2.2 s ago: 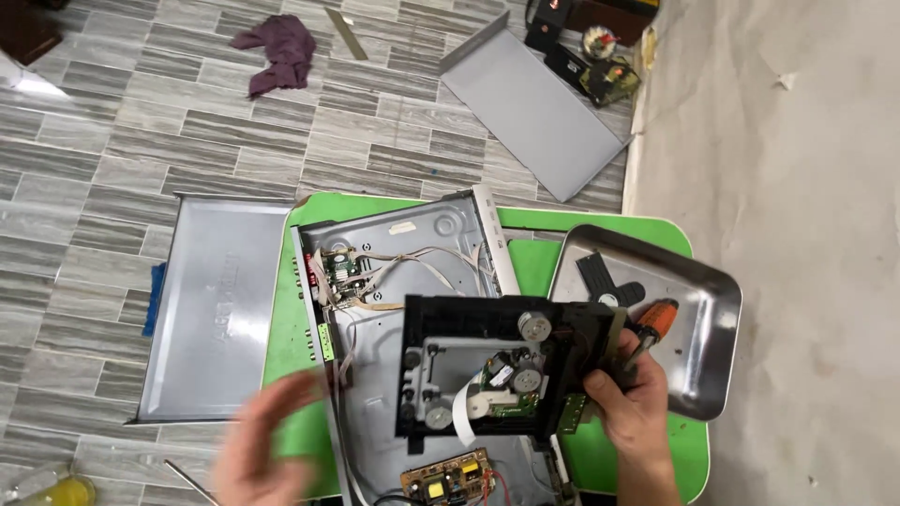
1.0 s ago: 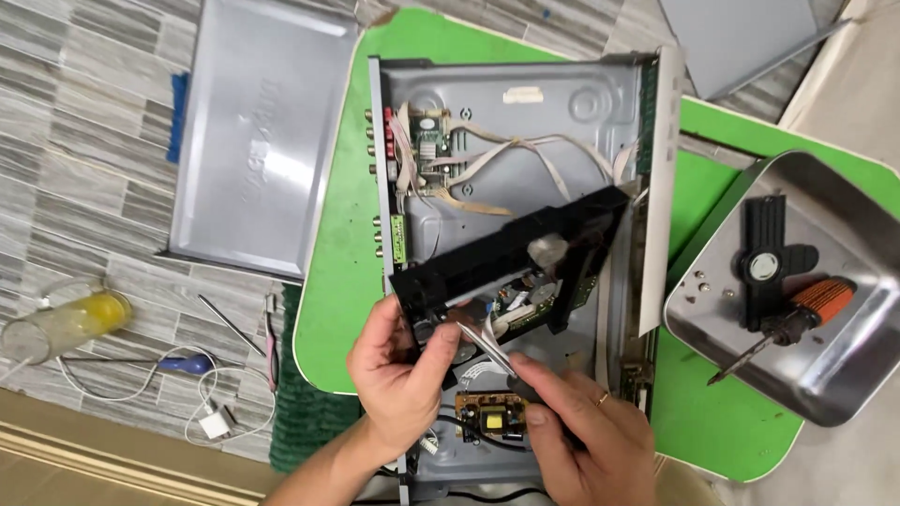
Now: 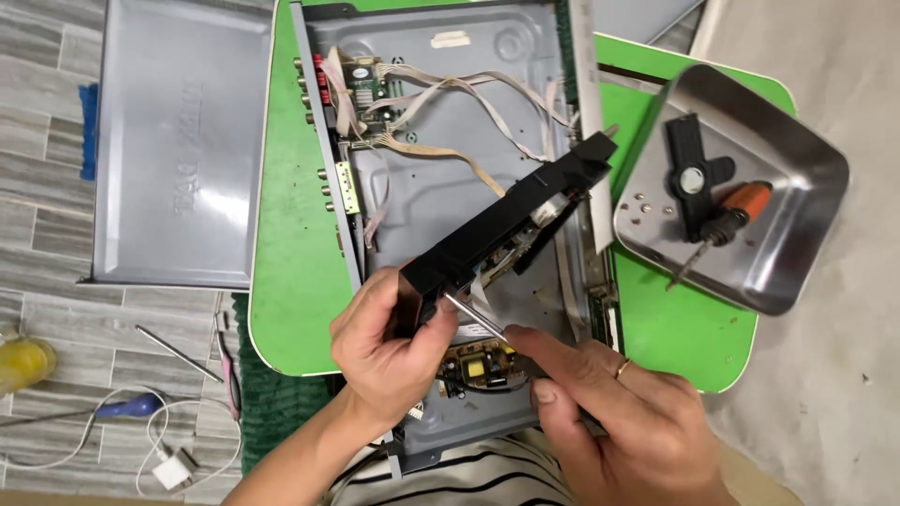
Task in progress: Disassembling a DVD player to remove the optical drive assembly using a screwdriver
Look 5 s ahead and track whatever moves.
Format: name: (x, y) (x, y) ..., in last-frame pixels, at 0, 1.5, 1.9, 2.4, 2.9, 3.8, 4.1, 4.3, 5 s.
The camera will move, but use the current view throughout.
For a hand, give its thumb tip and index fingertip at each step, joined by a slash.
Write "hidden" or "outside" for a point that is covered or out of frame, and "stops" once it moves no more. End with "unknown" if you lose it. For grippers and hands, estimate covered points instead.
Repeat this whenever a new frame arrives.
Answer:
black optical drive assembly: (503, 232) (460, 299) (457, 294) (457, 294) (460, 296) (475, 322) (473, 318) (472, 317) (469, 310)
black-handled screwdriver: (515, 346) (569, 394) (558, 377) (558, 375) (564, 376) (578, 383) (567, 370) (557, 363) (575, 356)
left hand: (442, 295)/(428, 292) (431, 356)/(425, 341) (430, 354)/(436, 349) (428, 353)/(435, 347) (437, 358)/(441, 344) (444, 389)/(467, 312) (440, 391)/(461, 318) (436, 391)/(459, 319) (442, 387)/(457, 311)
right hand: (549, 378)/(521, 332) (574, 418)/(567, 378) (557, 387)/(549, 359) (561, 384)/(551, 367) (569, 383)/(557, 370) (576, 396)/(558, 361) (568, 385)/(555, 346) (561, 381)/(558, 349) (586, 373)/(583, 348)

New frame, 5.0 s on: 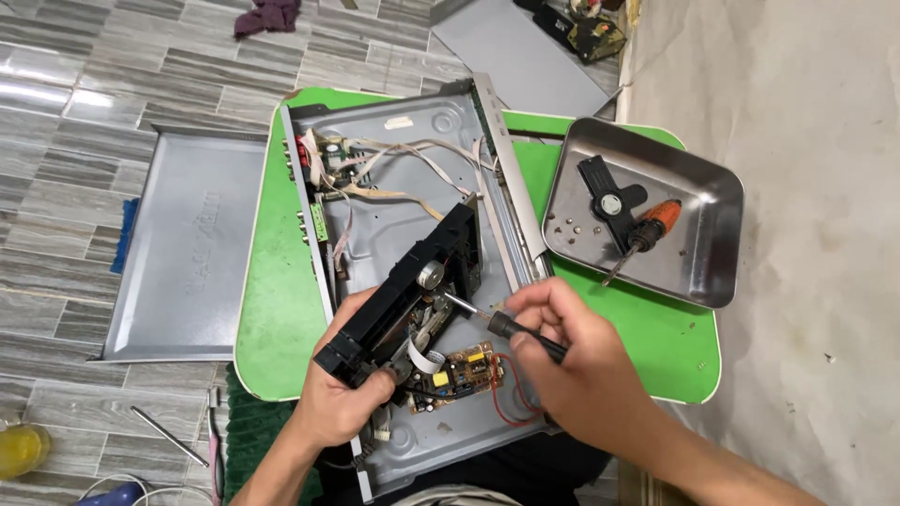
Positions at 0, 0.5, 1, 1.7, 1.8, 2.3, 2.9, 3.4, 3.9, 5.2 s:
right hand: (515, 339)/(508, 317) (510, 330)/(497, 320) (505, 333)/(503, 323) (505, 336)/(490, 311) (502, 335)/(490, 312) (503, 336)/(490, 308) (496, 336)/(491, 305) (492, 315)/(489, 334) (506, 329)/(505, 307) (505, 345)/(513, 320)

